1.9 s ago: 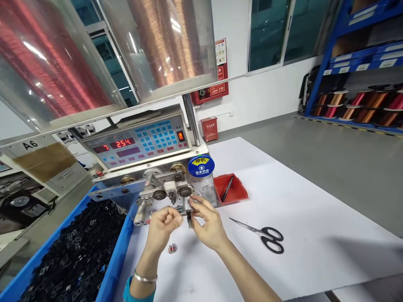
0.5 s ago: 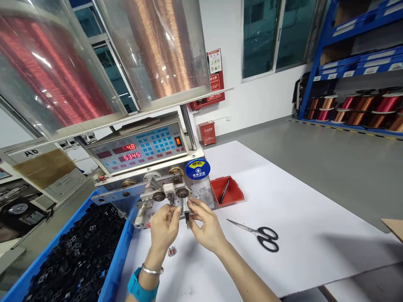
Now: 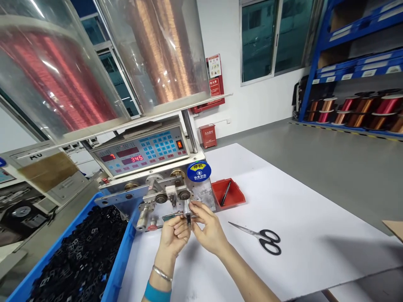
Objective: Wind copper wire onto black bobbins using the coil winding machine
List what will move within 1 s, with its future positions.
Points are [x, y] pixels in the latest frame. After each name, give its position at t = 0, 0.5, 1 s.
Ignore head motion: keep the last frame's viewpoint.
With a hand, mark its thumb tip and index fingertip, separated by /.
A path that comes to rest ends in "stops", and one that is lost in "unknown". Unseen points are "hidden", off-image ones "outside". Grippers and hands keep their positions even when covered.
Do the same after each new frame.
left hand: [183, 213]/[179, 218] [180, 215]/[178, 220] [171, 205]/[168, 214]

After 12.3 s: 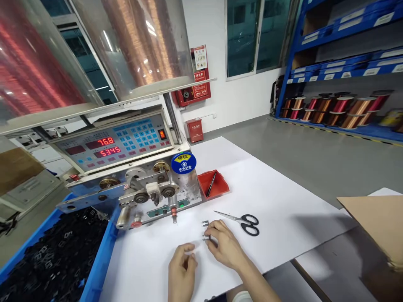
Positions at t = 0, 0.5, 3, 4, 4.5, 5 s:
small gray metal core piece: [206, 237] [204, 237] [204, 229] stops
left hand: [196, 252]/[196, 250] [188, 250]/[188, 244] [77, 290]/[85, 272] unknown

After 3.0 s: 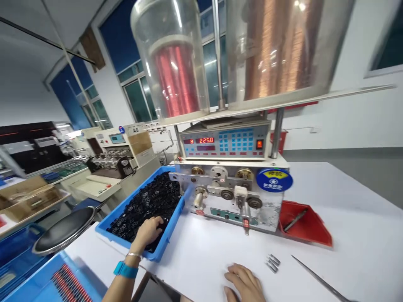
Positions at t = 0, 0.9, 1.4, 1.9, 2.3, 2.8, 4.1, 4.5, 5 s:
black bobbin for copper winding: [246, 223] [246, 223] [250, 225] [251, 227] [254, 235] [251, 268] [248, 273] [247, 277] [246, 277]
small gray metal core piece: [271, 267] [271, 267] [271, 267] [271, 267] [271, 267] [271, 267] [275, 274] [255, 284] [248, 283]

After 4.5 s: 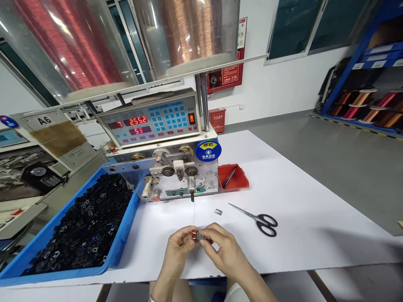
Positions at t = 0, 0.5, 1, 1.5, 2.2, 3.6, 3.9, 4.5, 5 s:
black bobbin for copper winding: [195, 236] [193, 237] [194, 236] [202, 224] [208, 222] [201, 230] [197, 232] [195, 238] [166, 226]
black-handled scissors: [256, 218] [256, 218] [256, 218] [256, 218] [256, 218] [255, 220] [251, 228] [230, 228] [267, 219]
left hand: [195, 238]/[195, 228] [195, 241]/[195, 231] [197, 242]/[200, 235] [201, 221]/[202, 222] [209, 218]/[210, 217] [206, 217]/[206, 225] [203, 220]/[203, 227] [204, 223]/[203, 233] [169, 220]/[170, 220]
right hand: [204, 239]/[196, 234] [200, 239]/[199, 245] [199, 237]/[201, 235] [202, 228]/[200, 227] [206, 225]/[207, 228] [268, 226]/[258, 222] [258, 234]/[246, 226] [240, 231]/[229, 236] [276, 225]/[269, 224]

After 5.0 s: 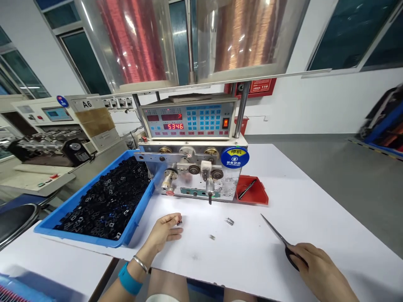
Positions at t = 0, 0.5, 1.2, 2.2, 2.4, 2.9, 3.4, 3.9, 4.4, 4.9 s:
empty black bobbin: hidden hidden [113, 207] [200, 255] [200, 252] [207, 210] [210, 206] [210, 197] stops
left hand: [182, 216]/[181, 216] [124, 218]/[127, 217] [116, 203]/[115, 202] [196, 258]/[198, 248] [196, 257]/[199, 245] [208, 211]/[207, 203] [211, 209]/[212, 200] [211, 198]/[203, 189] [209, 199]/[202, 190] [208, 199]/[203, 189]
right hand: [295, 253]/[286, 249] [256, 249]/[252, 242] [243, 251]/[238, 245] [208, 250]/[199, 251] [206, 248]/[199, 258] [213, 189]/[201, 185] [225, 212]/[219, 212] [216, 224]/[213, 227] [211, 206]/[210, 217] [209, 205]/[210, 212]

